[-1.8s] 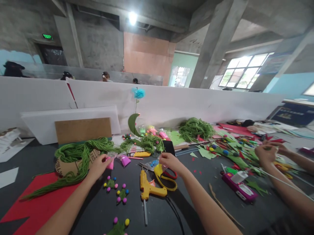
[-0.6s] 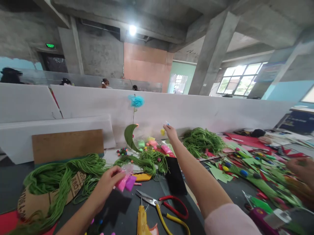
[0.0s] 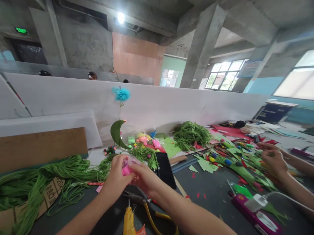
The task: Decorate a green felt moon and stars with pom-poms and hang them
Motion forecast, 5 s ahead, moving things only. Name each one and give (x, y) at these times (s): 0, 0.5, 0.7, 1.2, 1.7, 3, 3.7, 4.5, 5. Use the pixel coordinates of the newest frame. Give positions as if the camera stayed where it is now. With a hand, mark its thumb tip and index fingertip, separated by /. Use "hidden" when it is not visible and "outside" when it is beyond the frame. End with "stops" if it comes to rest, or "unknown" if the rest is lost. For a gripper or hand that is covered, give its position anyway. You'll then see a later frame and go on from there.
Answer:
green felt moon with pom-poms: hidden hidden hidden hidden (146, 154) (147, 153) (146, 157) (110, 209) outside
pink clay packet: (126, 170) (155, 126) (154, 142) (154, 142) (154, 142) hidden hidden hidden hidden
purple clay packet: (132, 166) (154, 129) (151, 138) (151, 138) (151, 138) hidden hidden hidden hidden
small tangle of green yarn: (145, 155) (145, 155) (145, 155) (145, 157) (140, 154) (111, 160) stops
clear plastic bag with colored clay: (144, 139) (144, 139) (144, 139) (144, 139) (144, 139) (144, 139) (146, 135) (156, 137) (156, 137)
left hand: (133, 171)/(130, 158) (95, 193)/(97, 178) (72, 213)/(77, 194) (145, 165)/(137, 154) (135, 157)/(132, 147) (132, 149)/(131, 155) (139, 148)/(141, 148) (104, 192)/(110, 176) outside
right hand: (127, 163)/(123, 163) (153, 121)/(155, 120) (148, 127)/(150, 124) (155, 151)/(156, 147) (159, 169)/(165, 151) (145, 148)/(145, 142) (147, 130)/(149, 127) (133, 148)/(132, 140) (103, 218)/(99, 204)

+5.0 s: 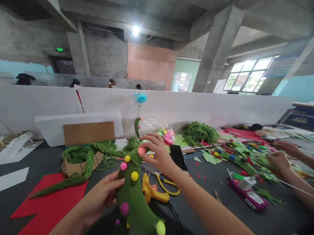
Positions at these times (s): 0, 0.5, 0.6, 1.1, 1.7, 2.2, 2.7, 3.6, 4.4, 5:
green felt moon with pom-poms: (132, 196) (113, 179) (112, 179) (103, 192) (69, 211) (63, 233) (79, 221) (79, 223) (80, 223) (77, 220)
yellow hot glue gun: (150, 190) (150, 190) (150, 190) (150, 190) (145, 191) (147, 186) (152, 185) stops
small green star with pom-poms: (112, 185) (112, 185) (112, 185) (112, 185) (112, 185) (112, 185) (112, 185) (112, 185) (109, 186) (122, 167)
small green star with pom-poms: (123, 197) (123, 197) (123, 197) (123, 197) (123, 197) (123, 197) (123, 197) (123, 196) (123, 182) (127, 178)
left hand: (128, 180)/(132, 172) (106, 174)/(110, 165) (105, 174)/(108, 163) (95, 187)/(98, 174) (56, 215)/(57, 207) (56, 227)/(64, 206) (73, 210)/(81, 194) (75, 212)/(81, 195) (75, 213)/(81, 194) (72, 212)/(79, 194)
right hand: (140, 154)/(138, 148) (142, 201)/(138, 177) (140, 204)/(138, 180) (130, 200)/(130, 194) (135, 181)/(134, 176) (142, 195)/(138, 189) (149, 185)/(143, 177) (125, 203)/(119, 186) (103, 196)/(106, 177) (125, 184)/(122, 170)

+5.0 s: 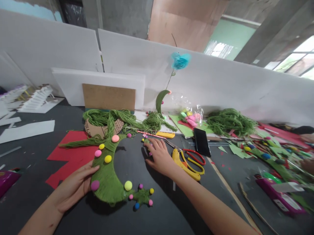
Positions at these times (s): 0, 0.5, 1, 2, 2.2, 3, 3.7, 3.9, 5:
green felt moon with pom-poms: (106, 178) (105, 177) (120, 178) (121, 179) (121, 178) (118, 175) (116, 169) stops
yellow hot glue gun: (181, 163) (181, 163) (177, 171) (207, 170) (190, 187) (166, 184) (170, 199) (168, 202) (161, 198)
larger green star with pom-poms: (142, 196) (136, 199) (157, 167) stops
left hand: (102, 171)/(105, 155) (100, 170)/(104, 157) (116, 169)/(119, 160) (115, 166)/(111, 171) (118, 167)/(120, 165) (114, 154)/(117, 150) (133, 185)/(143, 186) (135, 185)/(145, 186) (136, 186)/(140, 189)
right hand: (149, 157)/(146, 143) (144, 208)/(129, 189) (176, 168)/(165, 156) (197, 173)/(198, 171) (181, 193)/(172, 190) (160, 188)/(154, 185) (167, 204)/(164, 217) (165, 210)/(165, 224) (156, 205)/(158, 220)

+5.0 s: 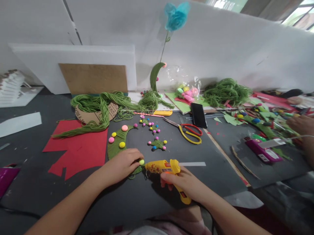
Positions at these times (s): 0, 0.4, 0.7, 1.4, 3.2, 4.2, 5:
green felt moon with pom-poms: (117, 150) (116, 151) (116, 150) (117, 149) (120, 154) (123, 155) (126, 151)
yellow hot glue gun: (165, 168) (165, 167) (165, 167) (171, 171) (161, 161) (159, 162) (170, 160)
left hand: (140, 162)/(144, 163) (142, 161)/(144, 164) (141, 161)/(143, 164) (141, 162)/(143, 165) (143, 170)/(145, 169) (128, 190)/(129, 178) (141, 170)/(142, 165)
right hand: (161, 174)/(163, 185) (161, 172)/(166, 187) (161, 171)/(169, 186) (165, 177)/(166, 184) (153, 167)/(149, 168) (153, 170)/(150, 167) (162, 164)/(157, 164)

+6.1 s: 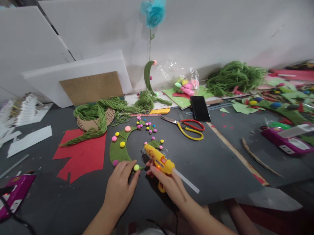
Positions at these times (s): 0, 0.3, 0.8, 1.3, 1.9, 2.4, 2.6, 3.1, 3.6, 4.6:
green felt moon with pom-poms: (120, 153) (120, 153) (120, 153) (120, 153) (120, 153) (120, 152) (119, 153) (119, 152) (122, 157) (118, 161)
left hand: (137, 170)/(138, 163) (137, 169)/(139, 166) (136, 169)/(139, 165) (137, 170)/(138, 168) (136, 171)/(138, 165) (134, 171)/(140, 164) (136, 170)/(142, 166) (137, 169)/(140, 172) (113, 168)/(115, 165) (109, 156)/(111, 154)

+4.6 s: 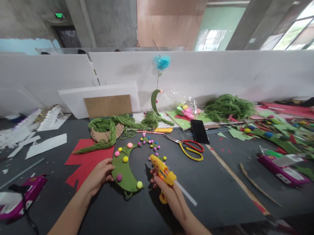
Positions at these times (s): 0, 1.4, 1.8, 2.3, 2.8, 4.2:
green felt moon with pom-poms: (124, 172) (136, 160) (140, 157) (129, 161) (128, 128) (120, 151)
yellow hot glue gun: (163, 172) (185, 151) (187, 157) stops
left hand: (118, 166)/(118, 164) (129, 167)/(127, 154) (134, 166)/(131, 152) (132, 170)/(128, 158) (146, 153)/(147, 150) (121, 151)/(129, 135)
right hand: (155, 175)/(153, 172) (184, 153)/(190, 158) (163, 161)/(161, 162) (164, 125)/(164, 133) (122, 83)/(124, 91) (121, 88)/(117, 92)

